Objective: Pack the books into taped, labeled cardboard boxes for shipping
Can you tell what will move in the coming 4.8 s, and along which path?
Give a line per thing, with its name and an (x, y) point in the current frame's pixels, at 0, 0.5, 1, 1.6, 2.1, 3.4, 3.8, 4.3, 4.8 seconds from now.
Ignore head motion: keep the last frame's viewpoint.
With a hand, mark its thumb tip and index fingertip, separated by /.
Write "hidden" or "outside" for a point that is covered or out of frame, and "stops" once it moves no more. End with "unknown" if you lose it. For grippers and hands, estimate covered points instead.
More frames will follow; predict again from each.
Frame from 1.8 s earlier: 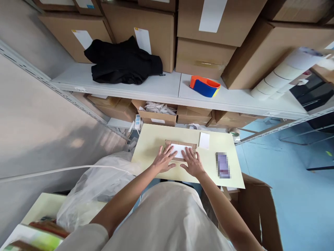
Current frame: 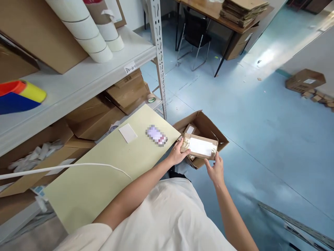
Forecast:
small taped cardboard box with white label: (200, 146) (190, 149) hidden hidden hidden hidden hidden hidden hidden
small pink book with colorful cover picture: hidden hidden outside outside outside outside (77, 213) (74, 204) (57, 204)
left hand: (189, 150)/(182, 138) (148, 161)/(145, 156) outside outside outside outside (74, 231)/(84, 220) (67, 226)/(78, 213) (43, 231)/(73, 209)
right hand: (205, 159)/(215, 151) (165, 152)/(163, 146) (94, 232)/(99, 224) outside outside outside (66, 199)/(79, 191) (77, 181)/(82, 176) (64, 185)/(75, 179)

